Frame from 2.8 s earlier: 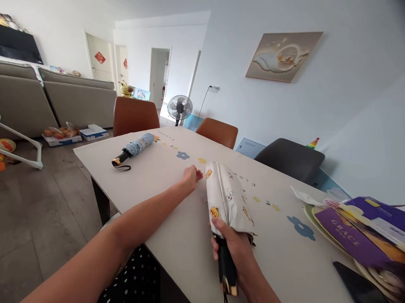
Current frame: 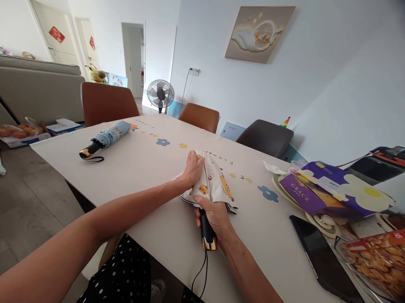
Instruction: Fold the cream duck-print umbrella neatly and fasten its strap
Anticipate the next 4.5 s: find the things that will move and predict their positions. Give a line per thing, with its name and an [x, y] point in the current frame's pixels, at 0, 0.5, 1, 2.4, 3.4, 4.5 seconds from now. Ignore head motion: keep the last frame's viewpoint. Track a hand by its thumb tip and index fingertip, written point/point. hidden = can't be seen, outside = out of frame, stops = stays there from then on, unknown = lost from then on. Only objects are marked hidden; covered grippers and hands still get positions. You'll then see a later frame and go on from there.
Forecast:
cream duck-print umbrella: [208, 187] [210, 184] [202, 181] [202, 196] [209, 184] [212, 185]
right hand: [195, 194]/[200, 191] [197, 194]/[200, 198] [191, 192]/[195, 189] [188, 198]/[189, 198] [215, 181]/[201, 192] [197, 199]/[199, 199]

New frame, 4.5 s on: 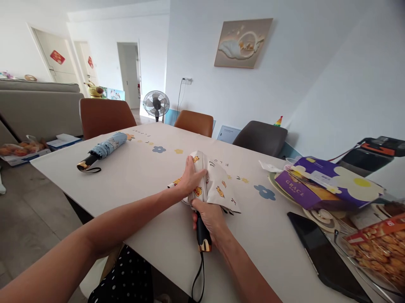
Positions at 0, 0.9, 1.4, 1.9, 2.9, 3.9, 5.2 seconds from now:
cream duck-print umbrella: [206, 187] [196, 186] [186, 188] [211, 184] [206, 190] [210, 190] [205, 183]
right hand: [191, 202]/[193, 201] [186, 199]/[190, 207] [178, 201]/[173, 209] [195, 189]/[200, 193] [192, 193]/[194, 196] [193, 194]/[193, 197] [200, 193]/[206, 199]

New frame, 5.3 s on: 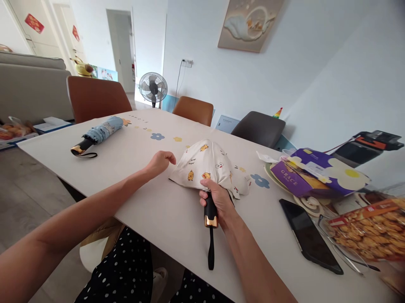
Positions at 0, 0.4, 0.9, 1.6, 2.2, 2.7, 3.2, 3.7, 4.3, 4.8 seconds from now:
cream duck-print umbrella: [208, 172] [211, 176] [207, 177] [200, 174] [195, 180] [198, 183] [199, 187] [201, 186] [219, 177] [229, 169]
left hand: [168, 163]/[174, 165] [214, 163]/[209, 150] [208, 158]/[206, 158] [200, 148]/[203, 151] [189, 142]/[192, 144] [187, 149]/[182, 142] [219, 187]/[225, 191] [229, 169]/[232, 173] [222, 145]/[229, 142] [209, 153]/[206, 156]
right hand: [201, 180]/[206, 186] [197, 185]/[199, 189] [193, 187]/[196, 192] [189, 182]/[191, 184] [183, 188]/[181, 191] [183, 190]/[187, 193] [185, 192]/[187, 191] [183, 193]/[184, 194] [200, 183]/[202, 186] [218, 172]/[218, 175]

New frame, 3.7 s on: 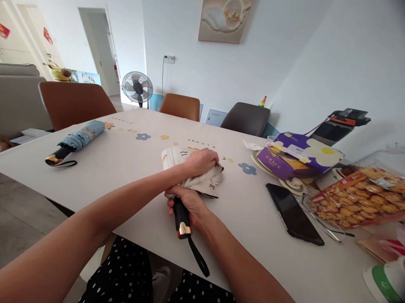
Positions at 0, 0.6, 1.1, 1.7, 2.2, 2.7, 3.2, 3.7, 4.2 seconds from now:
cream duck-print umbrella: [187, 180] [203, 169] [213, 161] [209, 164] [211, 166] [211, 163] [207, 159] [196, 171] [188, 177]
left hand: [214, 161]/[218, 164] [203, 137]/[209, 133] [193, 147]/[189, 150] [187, 166]/[190, 166] [214, 152]/[209, 142] unknown
right hand: [167, 190]/[169, 191] [185, 178]/[188, 180] [202, 165]/[203, 168] [208, 162]/[205, 171] [199, 169]/[200, 175] [196, 170]/[198, 176] [195, 164]/[195, 161] [184, 171]/[186, 178] [172, 179]/[175, 183]

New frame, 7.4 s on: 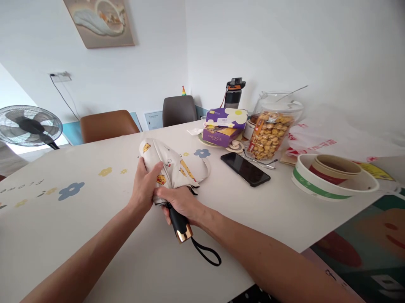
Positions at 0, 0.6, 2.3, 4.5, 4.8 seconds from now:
cream duck-print umbrella: [170, 178] [162, 177] [139, 221] [169, 174] [169, 172]
left hand: [162, 162]/[158, 159] [152, 157]/[160, 158] unknown
right hand: [155, 194]/[158, 198] [147, 200]/[154, 199] [126, 249]/[139, 249] [171, 167]/[169, 178] [163, 180]/[170, 182]

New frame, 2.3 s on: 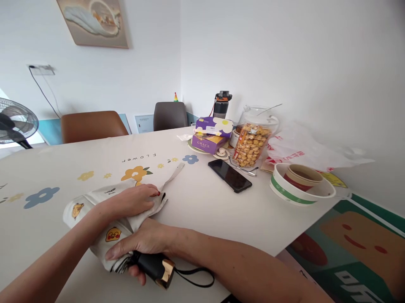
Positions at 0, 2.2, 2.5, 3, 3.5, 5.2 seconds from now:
cream duck-print umbrella: [120, 229] [156, 179] [157, 177] [159, 179] [149, 186] [145, 202]
right hand: [104, 261]/[119, 260] [159, 172]/[156, 183] [149, 185]/[156, 187] [146, 194]/[150, 193] [134, 205]/[141, 206] [122, 225]/[132, 224]

